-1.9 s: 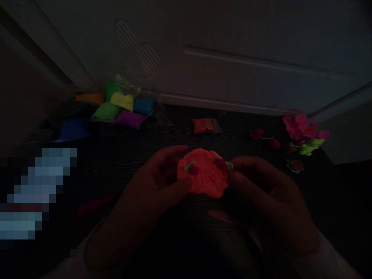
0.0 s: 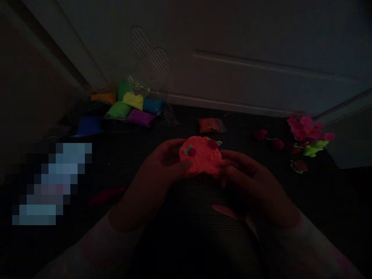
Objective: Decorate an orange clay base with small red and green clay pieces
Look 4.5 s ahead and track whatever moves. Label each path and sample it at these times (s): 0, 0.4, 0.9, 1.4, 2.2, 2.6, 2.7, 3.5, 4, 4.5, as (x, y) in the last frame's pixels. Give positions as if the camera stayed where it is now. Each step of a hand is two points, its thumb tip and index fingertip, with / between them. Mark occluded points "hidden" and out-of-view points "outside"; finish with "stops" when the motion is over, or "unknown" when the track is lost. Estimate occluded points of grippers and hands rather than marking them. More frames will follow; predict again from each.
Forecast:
orange clay base: (201, 157) (217, 153) (212, 154) (210, 155) (205, 161) (202, 163) (201, 164) (198, 175) stops
small red clay ball: hidden hidden (188, 166) (195, 162) (191, 157) (192, 158) (192, 158) (184, 159) (185, 160) (188, 156)
left hand: (196, 157)/(189, 142) (185, 165)/(183, 154) (187, 169)/(191, 166) (191, 168)/(196, 162) (191, 167)/(197, 145) (188, 163)/(192, 146) (188, 163)/(192, 146) (181, 164)/(188, 143) (186, 164)/(191, 147) (187, 162)/(190, 146)
right hand: (222, 168)/(217, 155) (227, 158)/(224, 152) (224, 160)/(220, 153) (222, 162)/(219, 155) (216, 168)/(215, 160) (212, 171)/(210, 162) (211, 173)/(209, 163) (208, 181)/(207, 171) (208, 181)/(207, 171) (210, 176)/(208, 165)

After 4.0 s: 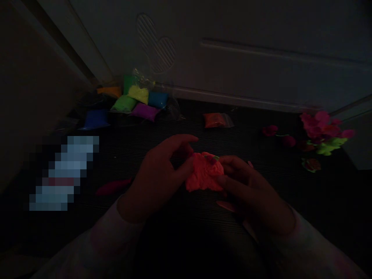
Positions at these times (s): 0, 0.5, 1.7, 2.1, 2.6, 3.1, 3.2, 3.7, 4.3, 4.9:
orange clay base: (204, 172) (203, 170) (210, 158) stops
small green clay lump: (162, 169) (162, 169) (162, 169) (162, 169) (166, 169) (175, 174) (186, 184) (198, 198) (171, 158) (194, 193)
small red clay ball: (191, 154) (195, 149) hidden hidden (211, 165) stops
left hand: (191, 159)/(197, 141) (193, 156)/(196, 140) (204, 168)/(208, 168) (205, 169)/(210, 166) (170, 168)/(172, 156) (180, 177)/(184, 172) (191, 189)/(194, 182) (206, 206)/(201, 193) (174, 171)/(177, 159) (197, 198)/(196, 189)
right hand: (214, 176)/(213, 166) (216, 172)/(214, 161) (215, 171)/(216, 167) (215, 171)/(218, 169) (214, 169)/(219, 169) (223, 164)/(227, 166) (228, 168)/(228, 168) (209, 206)/(196, 203) (201, 206)/(192, 198) (204, 200)/(196, 193)

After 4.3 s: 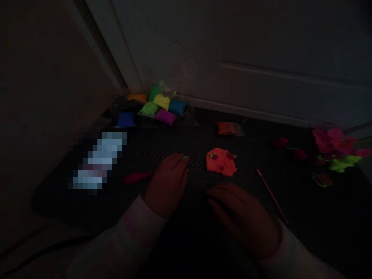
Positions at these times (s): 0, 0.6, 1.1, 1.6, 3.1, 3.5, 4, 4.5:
small green clay lump: (185, 158) (207, 189) (204, 189) hidden (206, 184) (198, 171) (195, 167) (195, 166)
left hand: (187, 170)/(190, 159) (209, 194)/(208, 186) (214, 196)/(209, 190) (196, 168)/(194, 167) (209, 185)/(209, 182) (201, 171)/(199, 169) (197, 166)/(195, 164) (196, 166)/(195, 163)
right hand: (212, 203)/(203, 195) (215, 197)/(208, 190) (216, 198)/(210, 196) (216, 215)/(221, 229) (221, 195)/(219, 197) (219, 203)/(215, 210) (220, 203)/(212, 204) (213, 208)/(210, 209)

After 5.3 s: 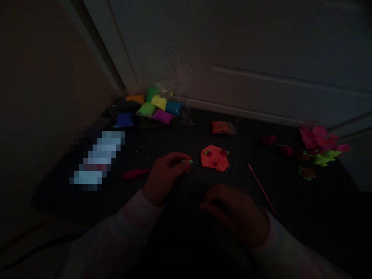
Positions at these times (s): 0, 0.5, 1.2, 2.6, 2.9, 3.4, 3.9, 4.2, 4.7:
small green clay lump: (190, 161) (191, 162) (182, 155) hidden hidden hidden hidden hidden hidden
tiny green clay stem: hidden (207, 205) hidden hidden (195, 205) (194, 204) (194, 203) hidden hidden
left hand: (192, 162)/(191, 160) (192, 162)/(191, 160) (184, 157)/(186, 152) (182, 154)/(184, 150) stops
right hand: (202, 206)/(204, 206) (202, 208)/(206, 207) (204, 202)/(195, 197) (194, 237)/(189, 208) (197, 234)/(189, 208) (197, 232)/(190, 207) (198, 225)/(193, 203) stops

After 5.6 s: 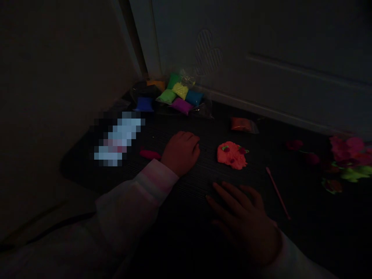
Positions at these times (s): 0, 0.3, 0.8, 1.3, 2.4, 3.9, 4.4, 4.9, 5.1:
tiny green clay stem: hidden (214, 193) (234, 183) (233, 179) (247, 176) (237, 158) (235, 158) stops
left hand: (198, 146)/(200, 142) (198, 145)/(200, 139) (226, 182)/(237, 180) (224, 179)/(229, 178) (241, 179)/(247, 177) (229, 162)/(232, 162) (231, 161)/(232, 161) (232, 162)/(233, 163) (229, 163)/(234, 159)
right hand: (211, 218)/(205, 200) (226, 213)/(213, 196) (254, 198)/(231, 185) (249, 195)/(236, 172) (244, 183)/(247, 181) (241, 161)/(242, 163) (238, 162)/(239, 163) (240, 162)/(239, 163) (247, 162)/(243, 160)

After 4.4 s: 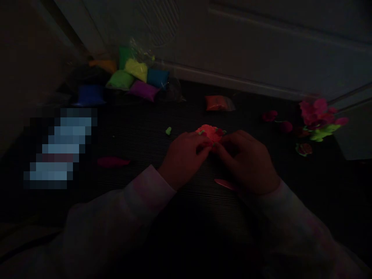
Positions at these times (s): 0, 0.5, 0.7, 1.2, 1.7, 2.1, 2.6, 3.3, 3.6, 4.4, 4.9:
red clay roll: (113, 162) (113, 162) (113, 162) (113, 162) (113, 162) (113, 162) (123, 162) (166, 250) (155, 263) hidden hidden
left hand: (209, 147)/(211, 147) (210, 148)/(212, 148) (208, 149)/(213, 145) (209, 147)/(213, 147) (210, 148)/(211, 148) (208, 151)/(211, 141) (124, 170)/(131, 161) (159, 256)/(171, 249) (158, 265)/(164, 273) (129, 147)/(137, 138) (131, 150)/(137, 140)
right hand: (217, 147)/(218, 148) (219, 146)/(218, 147) (226, 145)/(222, 143) (221, 147)/(217, 143) (224, 144)/(218, 142) (224, 145)/(220, 142) (250, 161)/(242, 155) (170, 261)/(166, 250) (180, 256)/(175, 256) (193, 194)/(180, 182) (169, 224)/(165, 193)

